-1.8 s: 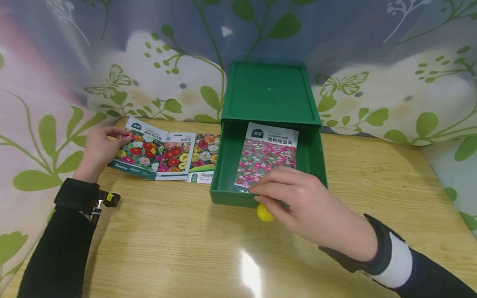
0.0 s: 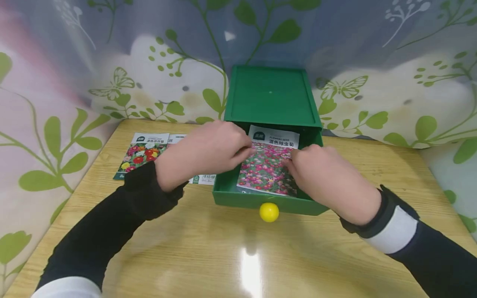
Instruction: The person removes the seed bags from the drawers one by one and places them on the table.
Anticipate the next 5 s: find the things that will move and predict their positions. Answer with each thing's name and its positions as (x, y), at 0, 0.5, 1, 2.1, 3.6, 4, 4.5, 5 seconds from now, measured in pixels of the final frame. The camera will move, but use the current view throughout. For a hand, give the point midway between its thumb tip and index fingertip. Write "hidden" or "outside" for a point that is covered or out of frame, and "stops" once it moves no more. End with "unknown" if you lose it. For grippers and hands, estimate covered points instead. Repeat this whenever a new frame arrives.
pink and red pyrethrum seed bag: (268, 161) (269, 162) (269, 160) (263, 165) (147, 126) (120, 140) (119, 151) (123, 157)
left hand: (246, 158) (243, 158) (253, 157) (241, 143) (130, 121) (109, 132) (110, 142) (116, 148)
right hand: (289, 171) (288, 169) (281, 163) (283, 156) (264, 197) stops

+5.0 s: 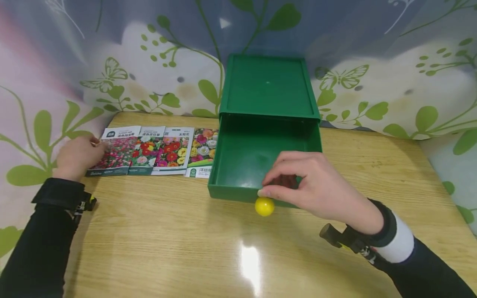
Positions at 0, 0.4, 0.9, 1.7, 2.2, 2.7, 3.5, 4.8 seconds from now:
green drawer with yellow knob and cracked front: (265, 162) (265, 162) (265, 162) (267, 163) (267, 163) (268, 163) (269, 158) (271, 146)
left hand: (110, 143) (121, 133) (166, 116) (232, 114) stops
right hand: (261, 191) (261, 192) (260, 220) (255, 212) (253, 210) (257, 205) (257, 195) (264, 169)

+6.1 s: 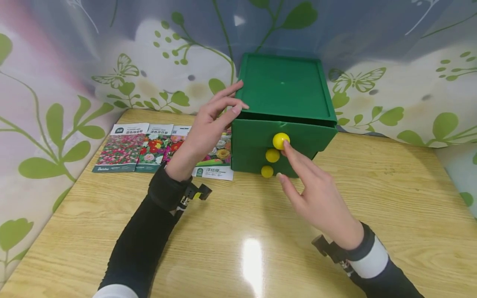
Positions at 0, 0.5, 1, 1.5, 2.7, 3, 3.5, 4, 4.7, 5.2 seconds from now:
green drawer with yellow knob: (274, 155) (274, 155) (274, 155) (274, 155) (274, 165) (273, 171) (272, 177) (273, 181) stops
left hand: (243, 111) (245, 114) (246, 115) (246, 115) (247, 115) (247, 115) (247, 115) (247, 115) (247, 114) (230, 118)
right hand: (279, 161) (280, 157) (283, 157) (274, 161) (269, 187) (269, 198) (269, 214) (268, 227) (272, 230) (289, 190)

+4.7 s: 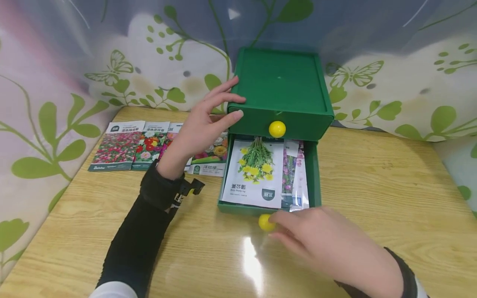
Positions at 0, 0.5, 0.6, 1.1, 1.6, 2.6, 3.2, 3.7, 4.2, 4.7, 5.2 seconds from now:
white seed bag with yellow dandelions: (254, 170) (254, 170) (254, 170) (261, 173) (267, 174) (270, 167) (284, 176) (316, 185) (376, 163) (397, 145) (349, 146)
left hand: (243, 111) (226, 114) (232, 128) (248, 162) (249, 170) (248, 171) (254, 180) (277, 209) (268, 190) (259, 184) (251, 184)
right hand: (269, 227) (286, 187) (278, 186) (274, 194) (284, 186) (287, 177) (298, 172) (327, 181) (398, 160) (413, 143) (361, 144)

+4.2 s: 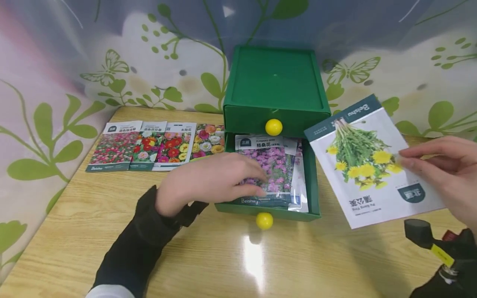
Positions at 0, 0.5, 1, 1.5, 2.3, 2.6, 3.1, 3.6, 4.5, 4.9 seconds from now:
white seed bag with yellow dandelions: (370, 161) (392, 142) (344, 144) (327, 152) (321, 154) stops
pink-purple cosmos seed bag: (268, 168) (268, 168) (268, 168) (268, 168) (267, 170) (268, 170) (266, 171) (264, 171) (271, 167) (297, 174)
left hand: (265, 188) (256, 183) (249, 183) (248, 176) (250, 180) (249, 178) (245, 173) (246, 176) (252, 167) (272, 181)
right hand: (395, 157) (410, 139) (358, 141) (333, 151) (328, 151) (320, 145) (287, 170) (279, 178) (286, 163) (310, 163)

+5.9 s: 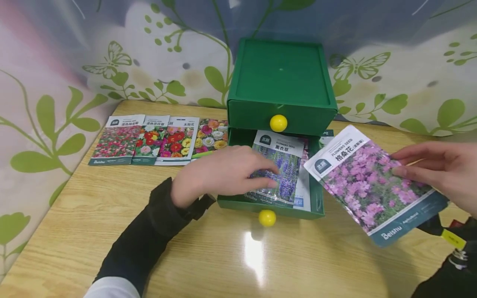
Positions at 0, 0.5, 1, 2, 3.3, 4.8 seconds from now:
pink-purple cosmos seed bag: (373, 184) (386, 148) (362, 148) (350, 160) stops
lavender seed bag: (277, 167) (276, 168) (274, 168) (273, 168) (273, 168) (297, 169)
left hand: (275, 181) (265, 175) (263, 174) (259, 171) (251, 171) (267, 176)
right hand: (388, 161) (398, 142) (372, 144) (370, 153) (287, 186) (313, 160)

